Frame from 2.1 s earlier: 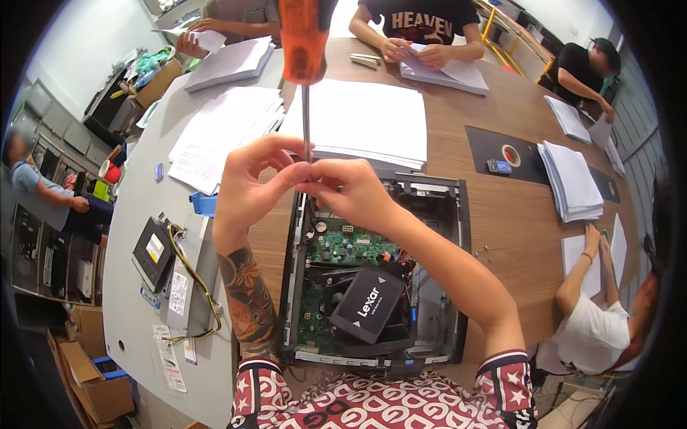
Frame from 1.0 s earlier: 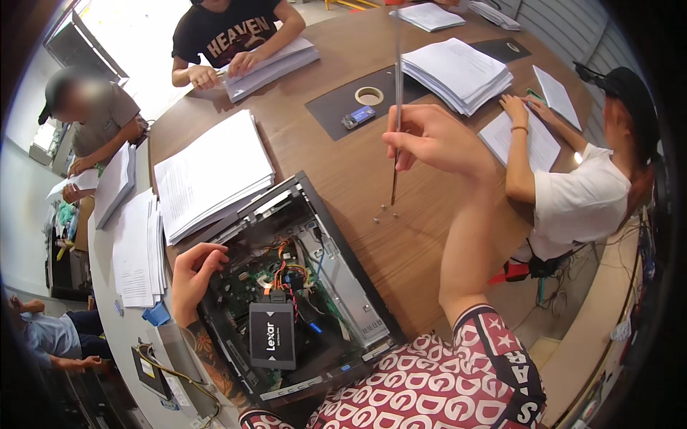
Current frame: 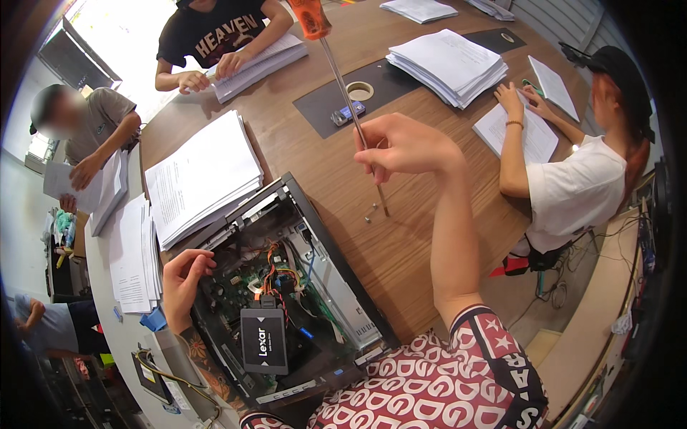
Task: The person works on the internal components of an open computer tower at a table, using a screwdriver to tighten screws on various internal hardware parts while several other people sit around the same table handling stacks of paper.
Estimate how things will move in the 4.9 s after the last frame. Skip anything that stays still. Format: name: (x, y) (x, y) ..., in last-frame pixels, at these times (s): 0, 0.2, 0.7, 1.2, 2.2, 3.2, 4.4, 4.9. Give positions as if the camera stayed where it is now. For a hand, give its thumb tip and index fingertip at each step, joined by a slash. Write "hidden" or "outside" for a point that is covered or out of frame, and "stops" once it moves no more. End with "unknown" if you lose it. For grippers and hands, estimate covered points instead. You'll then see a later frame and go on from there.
long screwdriver with orange and black handle: (346, 99) (344, 99) (354, 85) (351, 28) (143, 126) hidden (149, 125) (191, 134)
small metal screw: (388, 214) (389, 214) (383, 215) (321, 223) (197, 272) (218, 253) (196, 264) (229, 268)
left hand: (203, 255)/(211, 255) (203, 255)/(211, 254) (204, 256)/(211, 256) (210, 252)/(217, 249) (212, 266)/(217, 241) (215, 259)/(220, 249) (212, 258)/(208, 232) (216, 256)/(219, 240)
right hand: (360, 157)/(371, 161) (358, 159)/(368, 162) (361, 152)/(370, 156) (321, 119)/(336, 125) (150, 198)/(162, 200) unknown

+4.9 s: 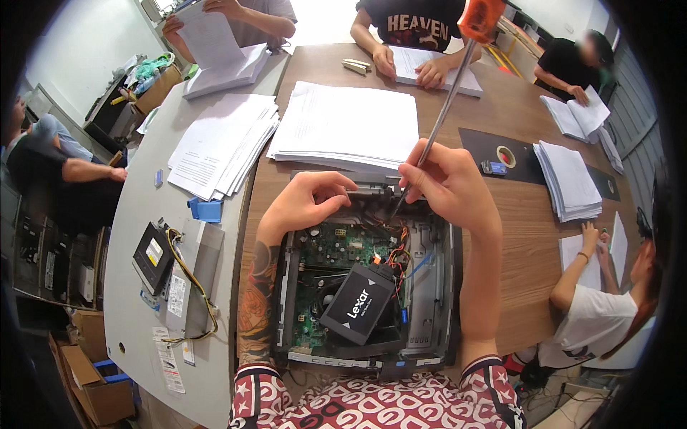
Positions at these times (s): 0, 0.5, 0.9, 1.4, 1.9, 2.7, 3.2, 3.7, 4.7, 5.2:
long screwdriver with orange and black handle: (448, 103) (386, 113) (393, 115) (382, 120) (362, 113) (355, 112) (391, 104) (404, 109) (387, 127) (392, 127)
left hand: (343, 200)/(353, 189) (344, 202)/(353, 192) (343, 202)/(354, 193) (342, 203)/(352, 192) (339, 202)/(350, 191) (394, 168)/(394, 164) (394, 164)/(404, 144) (396, 163)/(382, 103) (406, 170)/(397, 97) (401, 169)/(396, 99)
right hand: (404, 166)/(408, 173) (383, 186)/(391, 187) (384, 184)/(391, 186) (382, 186)/(387, 185) (376, 189)/(387, 187) (388, 197)/(386, 190) (399, 184)/(386, 175) (395, 186)/(398, 183) (387, 199)/(394, 191) (384, 196)/(392, 190)

